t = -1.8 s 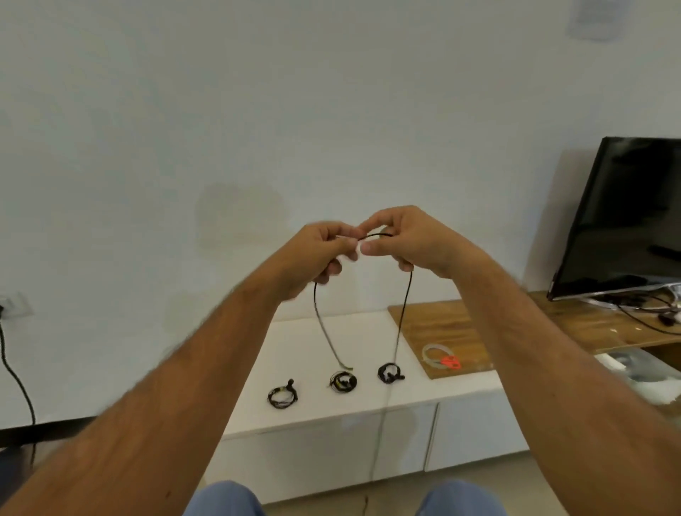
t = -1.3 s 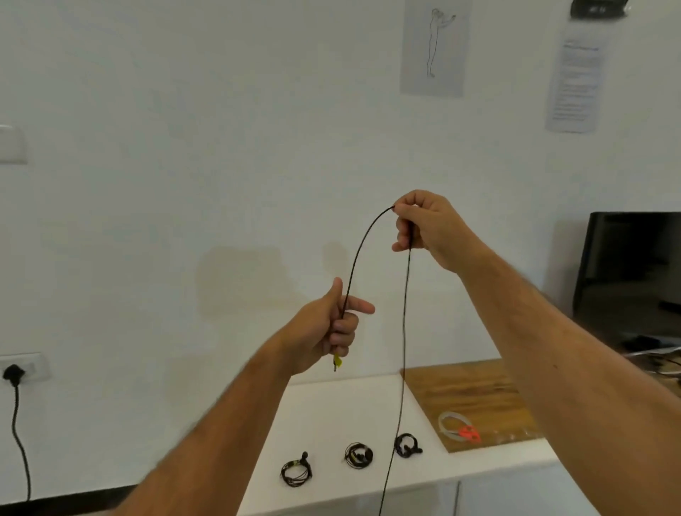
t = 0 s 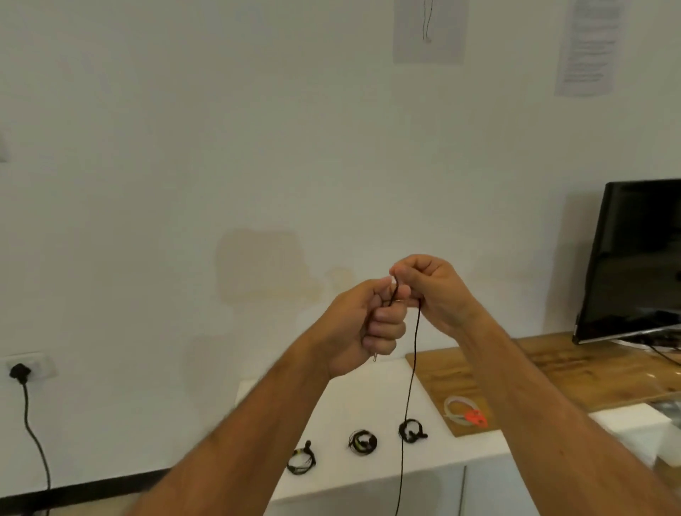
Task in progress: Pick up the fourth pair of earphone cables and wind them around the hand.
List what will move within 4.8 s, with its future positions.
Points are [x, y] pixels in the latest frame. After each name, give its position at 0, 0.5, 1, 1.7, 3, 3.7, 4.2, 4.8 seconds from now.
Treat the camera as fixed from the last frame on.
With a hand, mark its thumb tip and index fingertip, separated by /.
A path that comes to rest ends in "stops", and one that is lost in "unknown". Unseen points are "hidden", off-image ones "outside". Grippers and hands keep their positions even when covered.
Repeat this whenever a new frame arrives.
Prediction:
black earphones with yellow plug: [410, 314] [420, 385] [394, 375] [430, 388] [427, 402] [389, 383] [426, 401] [391, 365]
left hand: [390, 281]/[404, 298] [424, 308]/[428, 320] [391, 302]/[408, 309] [425, 380]/[433, 420] [430, 382]/[428, 421] [389, 321]/[403, 342] [437, 371]/[435, 403] [393, 326]/[414, 336]
right hand: [388, 266]/[390, 276] [396, 345]/[395, 356] [404, 394]/[394, 397] [428, 381]/[428, 377] [426, 389]/[427, 388] [400, 412]/[392, 414] [424, 386]/[422, 393] [394, 424]/[377, 421]

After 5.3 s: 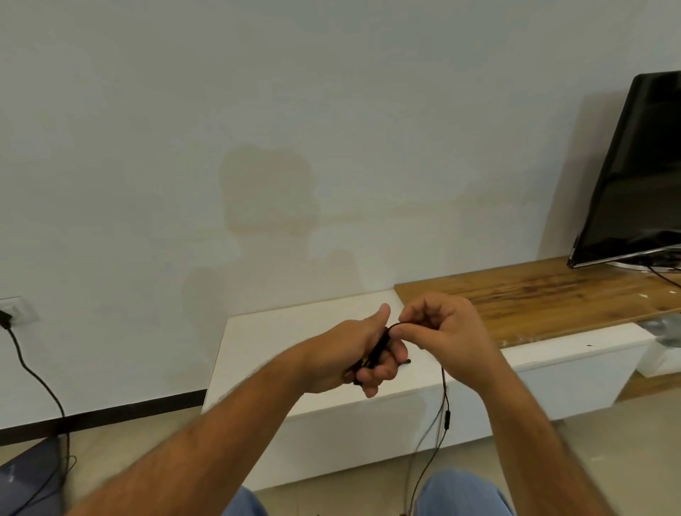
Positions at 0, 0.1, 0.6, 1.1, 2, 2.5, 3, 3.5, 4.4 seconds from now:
black earphones with yellow plug: [379, 348] [385, 347] [369, 316] [350, 310] [386, 324] [342, 295] [337, 366] [332, 375] [318, 388]
left hand: [390, 306]/[402, 360] [393, 303]/[397, 354] [376, 275]/[385, 292] [360, 272]/[373, 297] [397, 282]/[390, 317] [357, 258]/[374, 275] [366, 299]/[377, 377] [357, 304]/[356, 397] [348, 328]/[334, 389]
right hand: [393, 329]/[400, 324] [397, 325]/[399, 320] [368, 333]/[361, 347] [358, 353]/[351, 355] [394, 307]/[382, 307] [347, 349]/[336, 354] [352, 353]/[347, 358] [339, 364]/[335, 363] [325, 372]/[325, 372]

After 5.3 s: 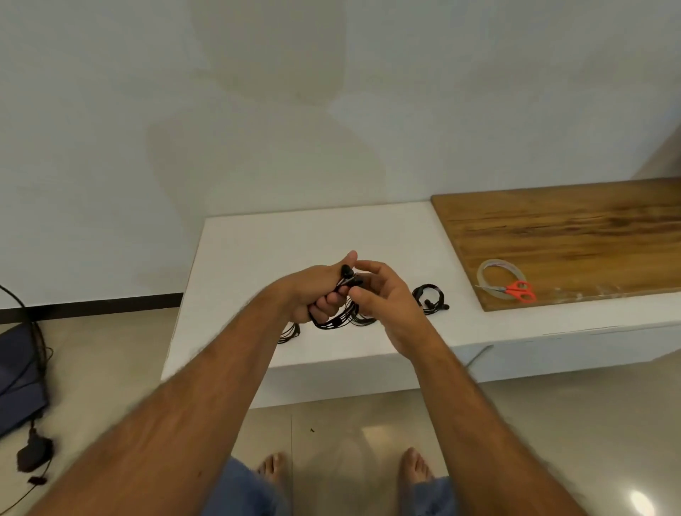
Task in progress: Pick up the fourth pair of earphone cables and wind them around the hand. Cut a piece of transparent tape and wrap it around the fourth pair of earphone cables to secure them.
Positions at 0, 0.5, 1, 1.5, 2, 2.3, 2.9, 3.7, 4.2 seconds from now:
black earphones with yellow plug: [335, 304] [337, 270] stops
orange-handled scissors: [511, 290] [511, 290] [511, 290] [511, 290] [511, 290] [511, 290] [502, 291] [503, 300] [511, 304]
left hand: [357, 253]/[339, 290] [335, 233]/[340, 261] [333, 235]/[330, 259] [330, 240]/[326, 257] [338, 238]/[336, 251] [395, 244]/[391, 247] [484, 295]/[476, 283] [486, 287]/[485, 288] [480, 287]/[483, 289]
right hand: [350, 291]/[352, 267] [341, 256]/[343, 262] [351, 255]/[354, 266] [348, 263]/[358, 265] [361, 254]/[366, 254] [400, 249]/[400, 246] [515, 290]/[509, 284] [511, 305]/[509, 292] [509, 318]/[511, 297]

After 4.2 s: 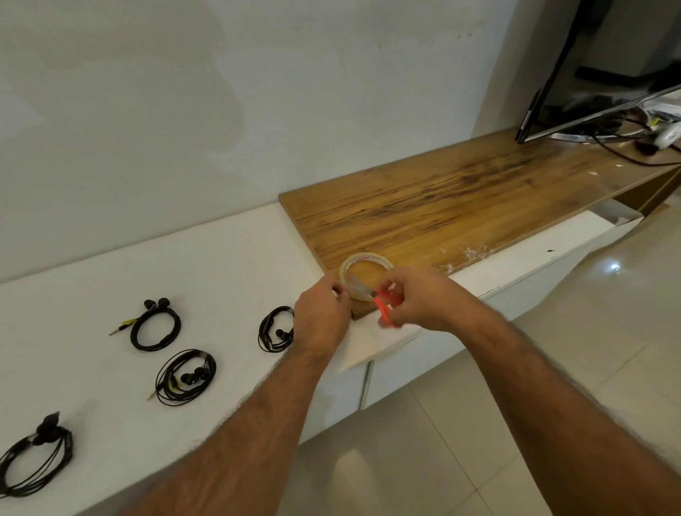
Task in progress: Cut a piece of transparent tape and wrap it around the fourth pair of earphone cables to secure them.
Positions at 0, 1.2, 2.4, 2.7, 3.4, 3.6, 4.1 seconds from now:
orange-handled scissors: [380, 301] [361, 272] [349, 334] [354, 328] [367, 296] [372, 294] [364, 286]
piece of transparent tape: hidden hidden [326, 315] [323, 312] [317, 287] [314, 289] [291, 287]
left hand: [340, 291]/[345, 292] [301, 309]/[307, 319] [308, 315]/[315, 320] [307, 312]/[315, 319] [309, 285]/[312, 286] [306, 288]/[309, 290] [284, 289]/[287, 288]
right hand: [376, 322]/[374, 294] [349, 295]/[367, 273] [338, 328]/[334, 348] [341, 330]/[341, 340] [367, 311]/[380, 303] [376, 305]/[382, 297] [375, 281]/[379, 280]

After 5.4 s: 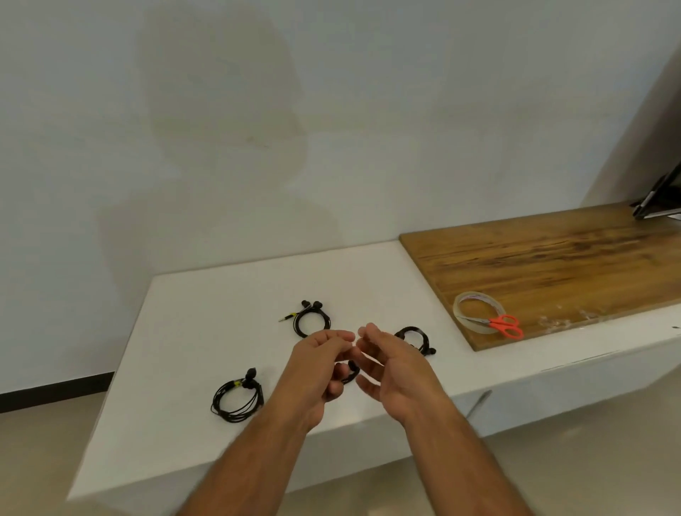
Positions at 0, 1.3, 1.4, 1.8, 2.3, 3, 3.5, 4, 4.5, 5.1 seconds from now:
black earphones with yellow plug: [311, 320] [311, 320] [313, 326] [318, 324] [394, 360] [405, 386] [383, 408] [359, 404] [346, 405] [349, 410]
piece of transparent tape: [355, 337] [380, 321] [377, 322] [374, 323] hidden hidden hidden [366, 351] [352, 374] [346, 377]
left hand: [346, 346]/[355, 339] [301, 313]/[295, 314] [300, 313]/[293, 315] [305, 307]/[300, 310] [388, 326]/[383, 326] [405, 343]/[392, 359] [373, 363]/[386, 395] [345, 364]/[353, 394] [336, 361]/[341, 392] [343, 359]/[344, 392]
right hand: [365, 325]/[355, 335] [374, 327]/[369, 333] [374, 328]/[367, 334] [376, 324]/[371, 328] [413, 288]/[407, 294] [391, 304]/[390, 306] [363, 320]/[362, 324] [379, 317]/[375, 326] [361, 382]/[355, 374] [347, 370]/[340, 361]

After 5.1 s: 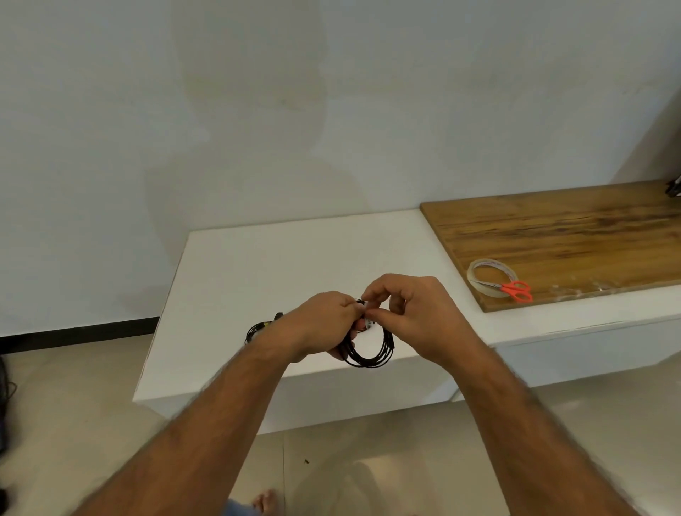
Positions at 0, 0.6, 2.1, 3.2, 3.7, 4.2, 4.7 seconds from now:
black earphones with yellow plug: [367, 338] [365, 339] [364, 335] [389, 337] [389, 344] [375, 337] [366, 336]
left hand: [363, 301]/[363, 327] [366, 298]/[361, 328] [362, 300]/[367, 319] [393, 311]/[389, 308] [392, 323]/[401, 324] [375, 308]/[373, 315] [367, 305]/[364, 314]
right hand: [367, 309]/[361, 301] [363, 309]/[360, 292] [368, 312]/[366, 298] [385, 315]/[384, 326] [390, 321]/[386, 333] [381, 309]/[372, 311] [381, 311]/[369, 311]

